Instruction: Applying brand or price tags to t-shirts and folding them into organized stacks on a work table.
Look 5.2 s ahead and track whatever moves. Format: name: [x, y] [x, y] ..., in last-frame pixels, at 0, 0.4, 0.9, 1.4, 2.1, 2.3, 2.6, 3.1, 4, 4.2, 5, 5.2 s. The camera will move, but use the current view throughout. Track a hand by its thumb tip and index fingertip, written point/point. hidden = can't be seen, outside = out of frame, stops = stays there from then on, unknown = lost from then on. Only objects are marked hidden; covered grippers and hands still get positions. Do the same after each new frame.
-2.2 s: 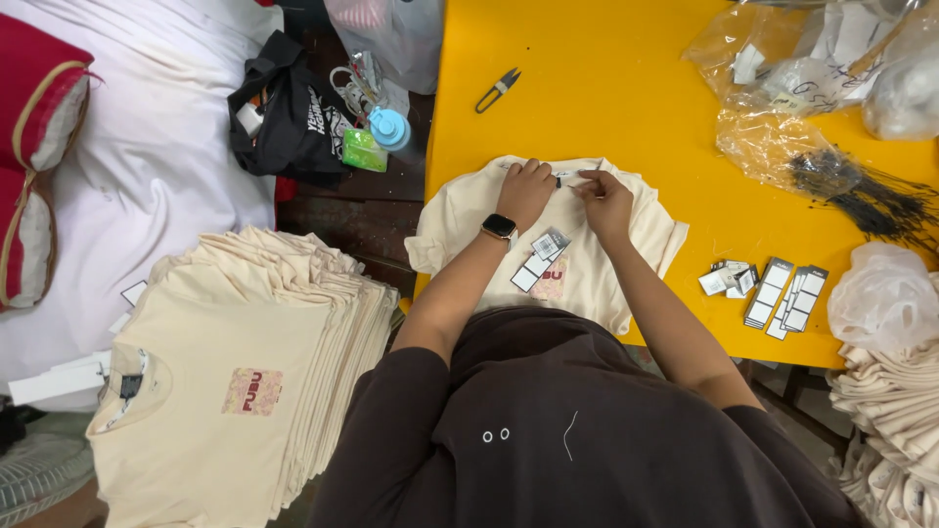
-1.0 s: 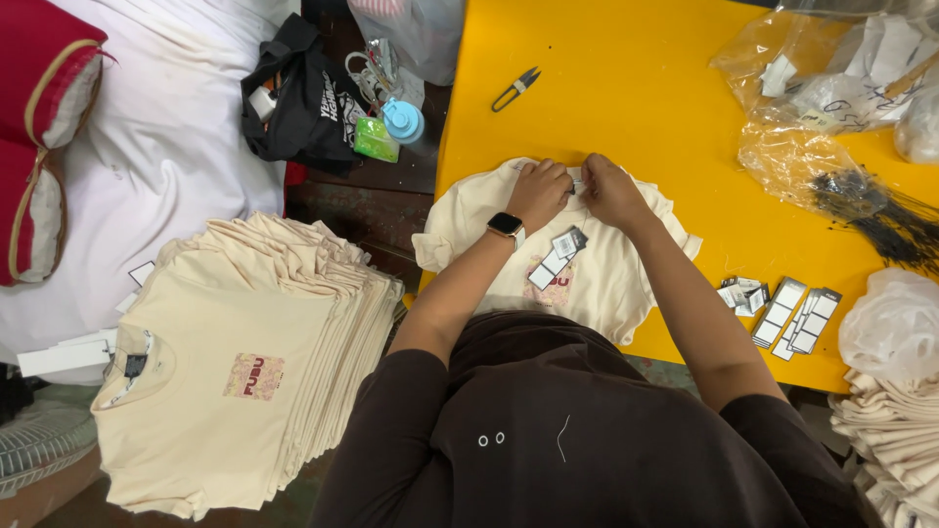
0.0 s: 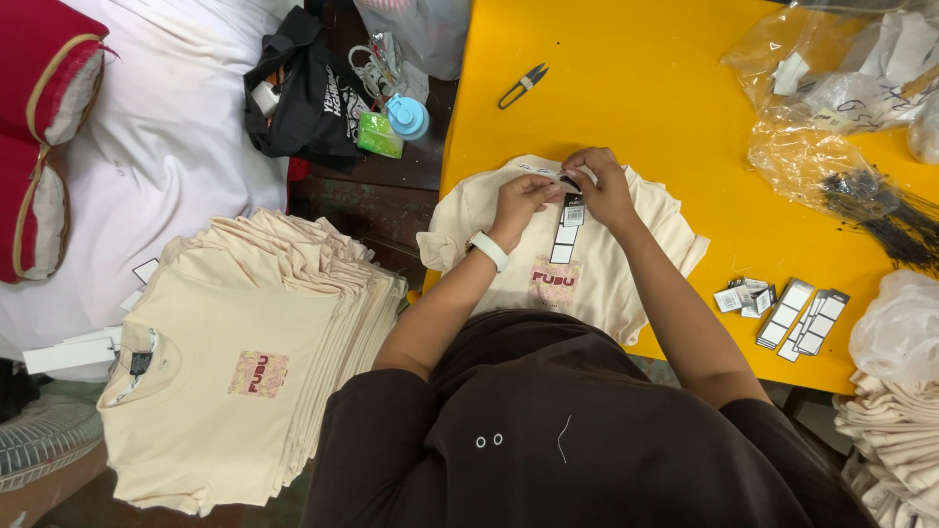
cream FUBU t-shirt: [558, 246] [558, 246] [558, 246] [556, 258] [602, 324] [604, 373] [505, 465] [437, 363] [422, 481] [394, 361] outside outside
left hand: [558, 188]/[555, 182] [551, 186]/[553, 180] [554, 190]/[556, 189] [419, 216]/[422, 210] [429, 300]/[406, 285] [360, 376]/[302, 382] outside [337, 492]/[312, 469] outside unknown
right hand: [565, 171]/[565, 169] [563, 173]/[564, 178] [563, 181]/[562, 191] [640, 327]/[653, 336] [787, 280]/[807, 267] [848, 262]/[902, 259] [751, 295]/[800, 277] [536, 322]/[547, 315] [535, 312]/[523, 305] [548, 318]/[538, 315] [477, 354]/[468, 343] [386, 316]/[363, 308]

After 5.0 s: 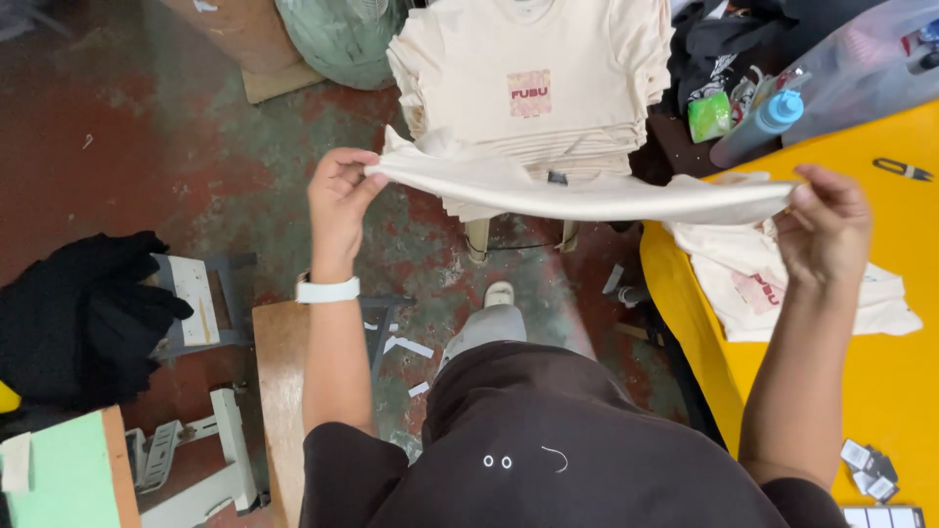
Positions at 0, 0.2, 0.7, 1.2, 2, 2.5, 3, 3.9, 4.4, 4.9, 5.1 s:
cream FUBU t-shirt: [572, 188] [561, 167] outside [527, 76] [516, 66] stops
cream FUBU t-shirt: [770, 271] [770, 271] [770, 271] [770, 271] [778, 284] [864, 280] outside [789, 291] stops
long black and white hang tag: hidden hidden hidden hidden hidden hidden hidden [900, 520] [869, 518] [888, 518] [883, 484]
small barcode price tag: hidden hidden hidden hidden hidden hidden hidden [845, 459] [823, 456] [909, 516] [905, 485]
left hand: [381, 172]/[370, 158] [343, 102]/[354, 93] outside [461, 160]/[463, 148] [677, 239]/[680, 225] outside outside [823, 403]/[831, 402] [827, 453]/[822, 450] [914, 511]/[909, 503] [910, 479]/[912, 467]
right hand: [794, 191]/[814, 172] [809, 91]/[828, 60] outside [617, 127]/[613, 104] [742, 326]/[755, 340] [812, 282]/[878, 298] outside [842, 466]/[851, 472] [882, 521]/[917, 526] outside outside

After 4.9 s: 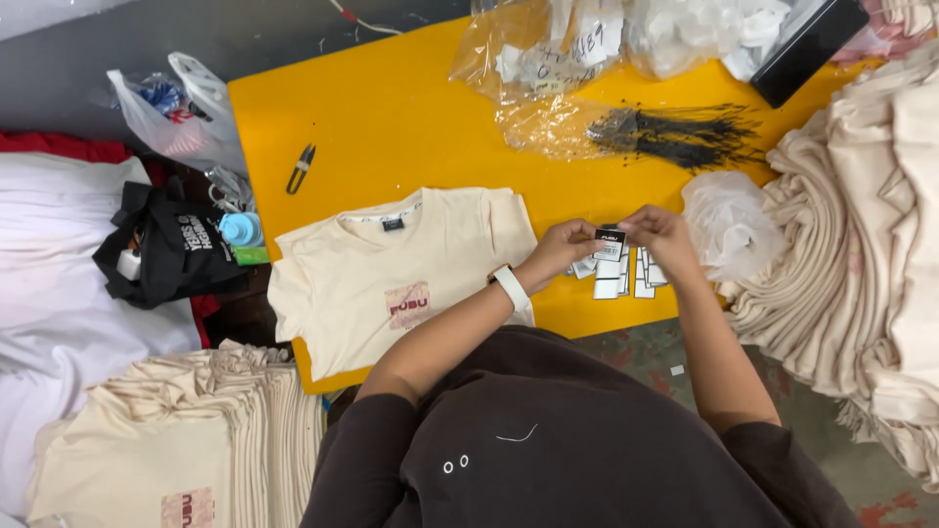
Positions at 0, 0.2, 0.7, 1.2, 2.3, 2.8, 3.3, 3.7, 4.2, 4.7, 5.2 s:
long black and white hang tag: [609, 264] [582, 249] [548, 259] [494, 220] [400, 303] [368, 311] [398, 298] [414, 292] stops
small barcode price tag: [607, 246] [583, 232] [551, 249] hidden [401, 284] [408, 280] [414, 278] [418, 276] [419, 274] [419, 274] [416, 263]
black string tag fastener: hidden hidden [694, 121] [578, 198] [399, 288] [352, 297] [383, 305] [406, 236] [405, 226] [396, 221] [391, 237]
left hand: [602, 245]/[597, 240] [578, 227]/[570, 217] [550, 242]/[541, 239] [543, 216]/[560, 212] [387, 286]/[380, 265] [349, 300]/[356, 286] [375, 303]/[384, 302] [406, 275]/[400, 259] [396, 228]/[397, 228] [401, 227]/[401, 227] [402, 294]/[411, 292]
right hand: [626, 222]/[627, 219] [648, 163]/[650, 162] [689, 111]/[690, 114] [586, 186]/[586, 190] [410, 279]/[409, 281] [370, 285]/[371, 290] [401, 295]/[394, 287] [411, 208]/[416, 207] [420, 224]/[413, 214] [404, 230]/[394, 204] [392, 242]/[390, 215]

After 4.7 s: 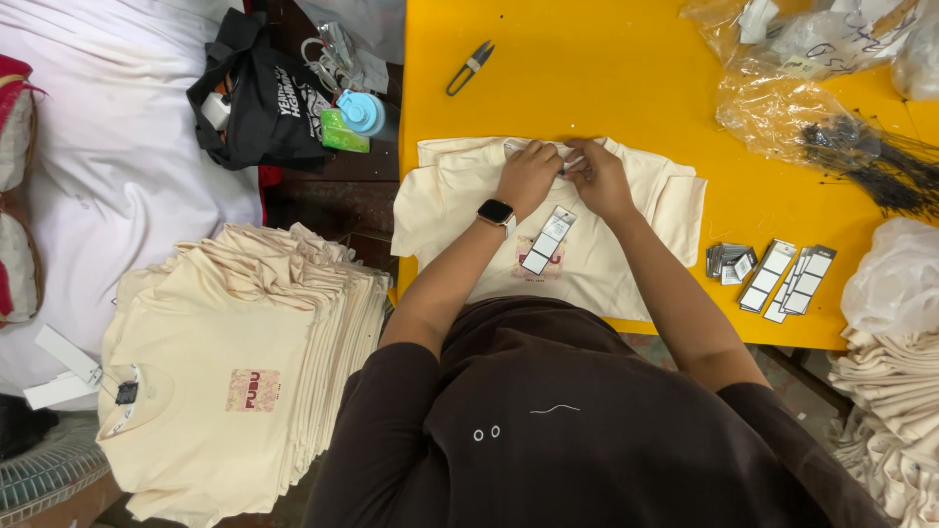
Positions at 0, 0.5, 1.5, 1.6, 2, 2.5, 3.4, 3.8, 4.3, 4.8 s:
cream FUBU t-shirt: [549, 229] [548, 228] [543, 230] [543, 230] [543, 230] [543, 230] [540, 225] [561, 283] [486, 473] [398, 428]
long black and white hang tag: [547, 241] [548, 242] [552, 223] [551, 222] [548, 222] [548, 229] [549, 220] [561, 243] hidden hidden
small barcode price tag: [556, 226] [557, 213] [555, 205] [553, 204] [551, 203] [552, 204] [553, 206] hidden hidden hidden
black string tag fastener: [566, 166] [557, 182] [545, 173] [542, 173] [541, 175] [539, 188] [542, 182] hidden hidden hidden
left hand: [557, 171]/[556, 170] [536, 243]/[548, 245] [539, 178]/[537, 171] [536, 177]/[537, 171] [535, 180]/[536, 175] [536, 192]/[535, 186] [417, 273]/[410, 274] [400, 311]/[386, 308] outside [335, 516]/[330, 505]
right hand: [566, 177]/[569, 144] [546, 185]/[557, 156] [548, 168]/[546, 169] [547, 172]/[543, 174] [546, 174]/[543, 178] [543, 185]/[541, 190] [664, 284]/[675, 294] [753, 262]/[781, 255] [645, 297]/[667, 281] [541, 358]/[544, 343]

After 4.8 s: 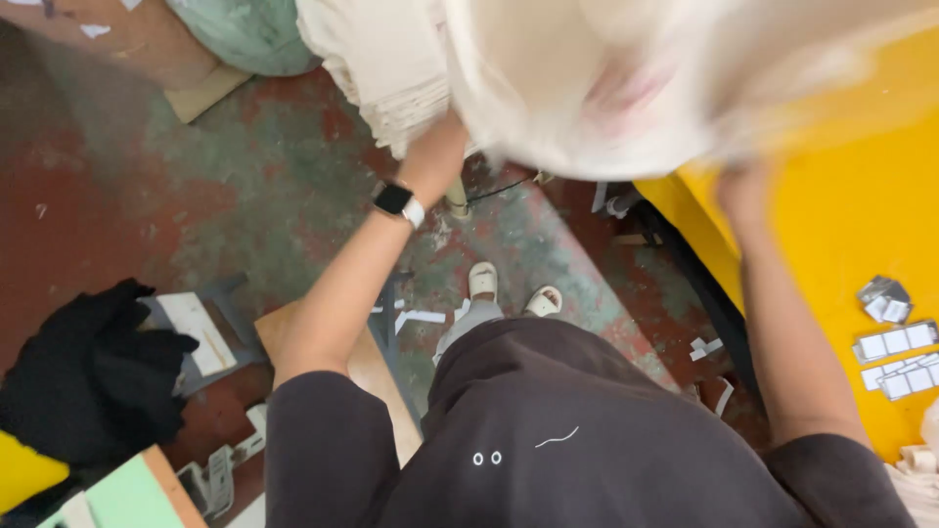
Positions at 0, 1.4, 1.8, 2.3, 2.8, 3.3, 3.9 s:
cream FUBU t-shirt: [616, 81] [523, 216] [530, 231] outside outside outside outside
long black and white hang tag: hidden [516, 236] [500, 172] [466, 41] outside outside outside
left hand: [432, 133]/[446, 116] [396, 235]/[405, 227] [360, 250]/[373, 250] outside [333, 76]/[343, 73] outside [360, 2]/outside
right hand: [746, 165]/[779, 143] [672, 186]/[657, 184] [700, 181]/[685, 181] outside outside outside outside

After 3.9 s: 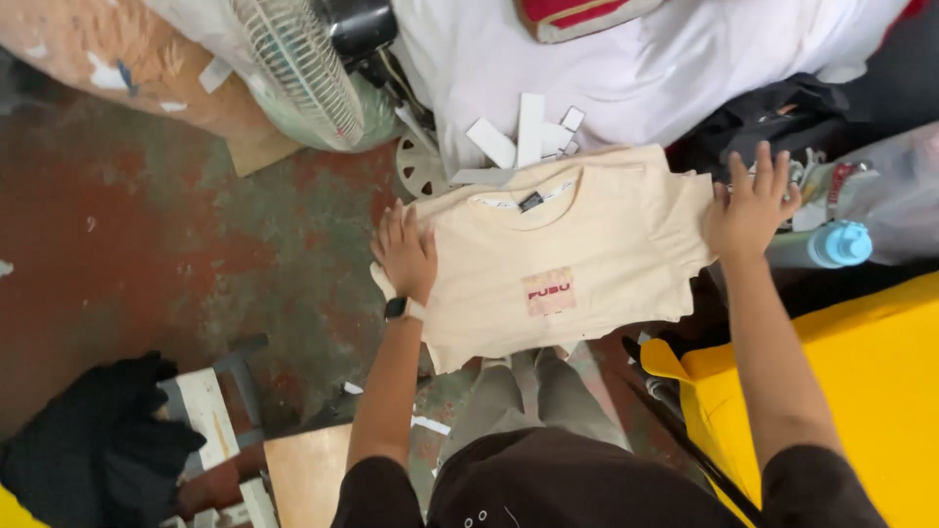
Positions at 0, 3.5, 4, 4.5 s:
cream FUBU t-shirt: [546, 264] [568, 267] stops
right hand: [704, 191]/[715, 158] [495, 329]/[503, 340] [489, 432]/[492, 436] outside

